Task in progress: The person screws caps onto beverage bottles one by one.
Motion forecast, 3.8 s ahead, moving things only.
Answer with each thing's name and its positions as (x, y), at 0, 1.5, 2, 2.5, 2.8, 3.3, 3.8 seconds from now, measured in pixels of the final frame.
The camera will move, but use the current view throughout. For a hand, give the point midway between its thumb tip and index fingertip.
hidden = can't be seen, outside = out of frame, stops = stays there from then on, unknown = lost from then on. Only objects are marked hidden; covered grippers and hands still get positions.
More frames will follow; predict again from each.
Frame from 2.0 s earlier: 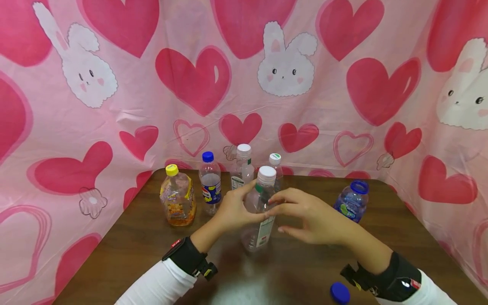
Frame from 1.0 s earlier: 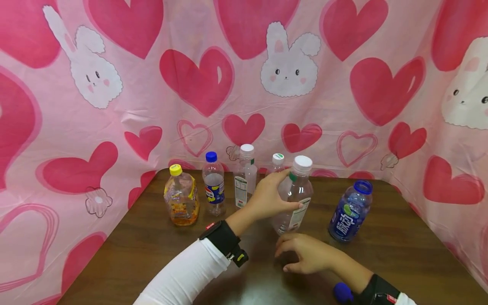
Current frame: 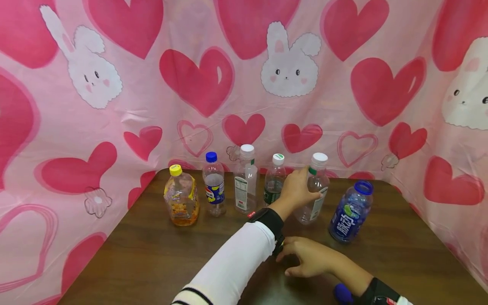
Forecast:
blue-labelled drink bottle: (352, 213) (353, 213) (352, 212) (348, 208) (334, 210) (279, 215) (261, 215)
left hand: (315, 181) (357, 200) (361, 199) (354, 194) (337, 196) (281, 201) (261, 200)

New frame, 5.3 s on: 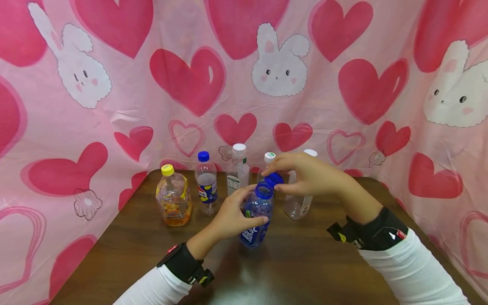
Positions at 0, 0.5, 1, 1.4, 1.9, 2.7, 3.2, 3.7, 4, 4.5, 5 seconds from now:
blue-labelled drink bottle: (257, 216) (256, 219) (257, 221) (259, 223) (261, 223) (262, 223) (262, 224) (262, 225) (262, 225) stops
wide blue bottle cap: (274, 180) (267, 189) (268, 189) (271, 190) (272, 188) (274, 189) (272, 191) (273, 192) (273, 192) (276, 193) (276, 195)
left hand: (261, 203) (261, 203) (263, 204) (264, 205) (265, 204) (267, 205) (265, 206) (265, 207) (264, 207) (267, 207) (268, 210)
right hand: (266, 186) (260, 192) (263, 194) (262, 192) (261, 188) (265, 193) (265, 196) stops

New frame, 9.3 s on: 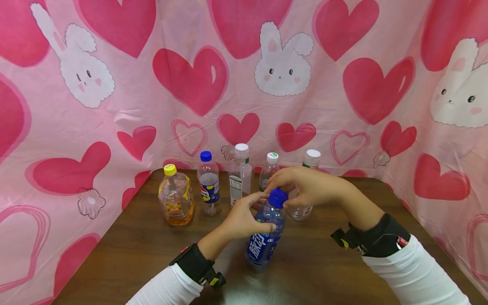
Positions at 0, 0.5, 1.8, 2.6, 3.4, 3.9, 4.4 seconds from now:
blue-labelled drink bottle: (266, 232) (266, 232) (266, 229) (256, 212) (325, 206) (334, 209) hidden
wide blue bottle cap: (278, 198) (277, 198) (276, 194) (261, 178) (336, 176) (344, 179) hidden
left hand: (270, 212) (271, 212) (270, 208) (255, 190) (330, 187) (341, 191) unknown
right hand: (272, 202) (267, 199) (267, 198) (277, 238) (277, 273) (280, 273) unknown

